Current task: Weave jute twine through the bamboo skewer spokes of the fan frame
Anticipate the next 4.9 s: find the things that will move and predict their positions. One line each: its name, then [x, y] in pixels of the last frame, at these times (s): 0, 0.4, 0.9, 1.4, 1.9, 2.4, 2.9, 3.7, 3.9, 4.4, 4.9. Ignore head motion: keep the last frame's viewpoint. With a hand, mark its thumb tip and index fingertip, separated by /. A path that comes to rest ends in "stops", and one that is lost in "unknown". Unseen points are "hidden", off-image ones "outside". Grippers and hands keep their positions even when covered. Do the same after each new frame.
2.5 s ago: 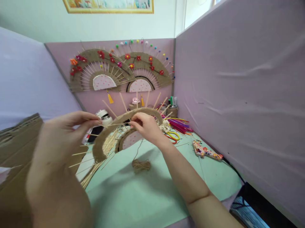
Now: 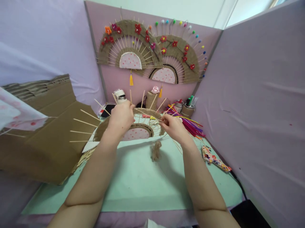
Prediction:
semicircular fan frame with bamboo skewer spokes: [133, 124] [134, 120] [137, 119] [138, 120] [138, 122] [139, 122] [139, 123] [141, 126] stops
small bundle of jute twine: [156, 150] [157, 147] [142, 160] [145, 160] [145, 162] [133, 157] [150, 165] [164, 173] [165, 173] [166, 173] [168, 174]
right hand: [162, 124]/[161, 124] [165, 124]/[165, 131] [201, 54]/[193, 66] [161, 142]/[159, 140] [143, 158]/[145, 160] [178, 114]/[173, 115] unknown

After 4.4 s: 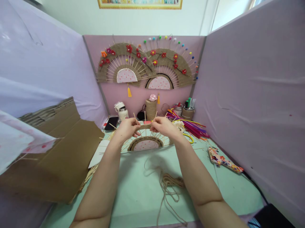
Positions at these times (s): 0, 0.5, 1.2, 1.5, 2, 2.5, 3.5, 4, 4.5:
left hand: [141, 127]/[141, 127] [141, 127]/[140, 128] [140, 126]/[140, 126] [140, 126]/[140, 126] [140, 127]/[140, 126] [134, 114]/[134, 106] [152, 123]/[152, 122] stops
right hand: [152, 124]/[152, 128] [150, 114]/[144, 109] [169, 117]/[170, 121] [162, 130]/[165, 129] [154, 126]/[157, 131] [156, 125]/[159, 130] [167, 124]/[170, 126] [171, 115]/[170, 117] [172, 116]/[171, 117]

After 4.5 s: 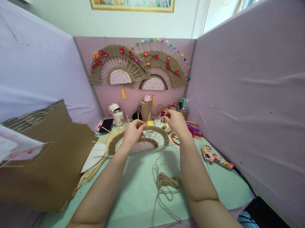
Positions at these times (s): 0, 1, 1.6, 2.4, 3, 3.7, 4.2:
small bundle of jute twine: [168, 181] [169, 180] [170, 179] [173, 176] [171, 176] [171, 177] [173, 176]
left hand: [146, 125]/[146, 125] [152, 127]/[147, 112] [158, 124]/[159, 127] [158, 128]/[159, 129] [158, 125]/[158, 127] [156, 124]/[157, 123] [146, 119]/[147, 117]
right hand: [165, 116]/[164, 118] [166, 129]/[163, 126] [168, 131]/[169, 131] [182, 124]/[181, 122] [173, 135]/[173, 134] [172, 140]/[171, 142] [176, 130]/[176, 131]

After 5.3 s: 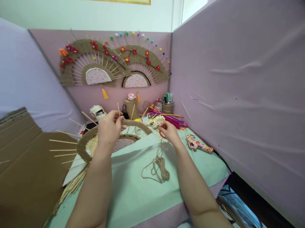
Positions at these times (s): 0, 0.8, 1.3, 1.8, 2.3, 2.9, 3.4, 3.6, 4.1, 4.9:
semicircular fan frame with bamboo skewer spokes: [119, 136] [120, 135] [124, 133] [143, 109] [118, 122] [109, 120] stops
left hand: [123, 117]/[123, 116] [119, 117]/[120, 114] [126, 116]/[121, 102] [140, 137]/[135, 139] [125, 137]/[128, 137] [115, 135]/[115, 136] [117, 136]/[117, 132] [116, 136]/[117, 130] [113, 136]/[114, 129] [113, 136]/[114, 131]
right hand: [159, 129]/[160, 128] [147, 144]/[145, 134] [133, 146]/[131, 139] [151, 126]/[147, 126] [137, 139]/[137, 137] [148, 127]/[152, 128] [150, 127]/[152, 130] [151, 126]/[152, 129] [151, 127]/[151, 130] [150, 130]/[149, 132]

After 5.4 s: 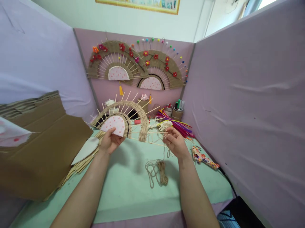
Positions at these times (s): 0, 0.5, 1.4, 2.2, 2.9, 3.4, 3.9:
semicircular fan frame with bamboo skewer spokes: [120, 116] [120, 117] [138, 124] [134, 123] [129, 126] [125, 128] [126, 126]
small bundle of jute twine: [162, 172] [161, 173] [162, 173] [161, 173] [154, 176] stops
left hand: [116, 129]/[119, 123] [117, 129]/[120, 123] [131, 134]/[135, 130] [126, 133]/[132, 130] unknown
right hand: [167, 135]/[167, 131] [171, 134]/[172, 133] [157, 135]/[156, 136] [155, 141]/[155, 142] [115, 140]/[114, 142] [118, 134]/[119, 131] [119, 129]/[121, 130]

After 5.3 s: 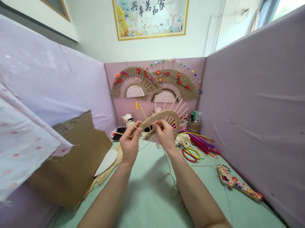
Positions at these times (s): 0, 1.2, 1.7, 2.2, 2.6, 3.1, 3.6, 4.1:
semicircular fan frame with bamboo skewer spokes: [158, 124] [153, 132] [154, 131] [157, 131] [157, 130] [153, 127] [152, 125] [152, 124]
small bundle of jute twine: [179, 191] [170, 192] [172, 192] [171, 191] [169, 193] [175, 189] [178, 186] [178, 182]
left hand: [140, 128]/[138, 122] [144, 137]/[148, 124] [146, 131]/[150, 125] [144, 128]/[148, 125] [142, 127]/[146, 124] [136, 123]/[140, 121] [132, 121]/[136, 120] [132, 122]/[135, 120]
right hand: [153, 123]/[154, 126] [165, 121]/[160, 121] [165, 121]/[160, 119] [179, 121]/[176, 124] [180, 97]/[172, 97] [178, 112]/[175, 114] [170, 116]/[169, 120] [154, 124]/[155, 125]

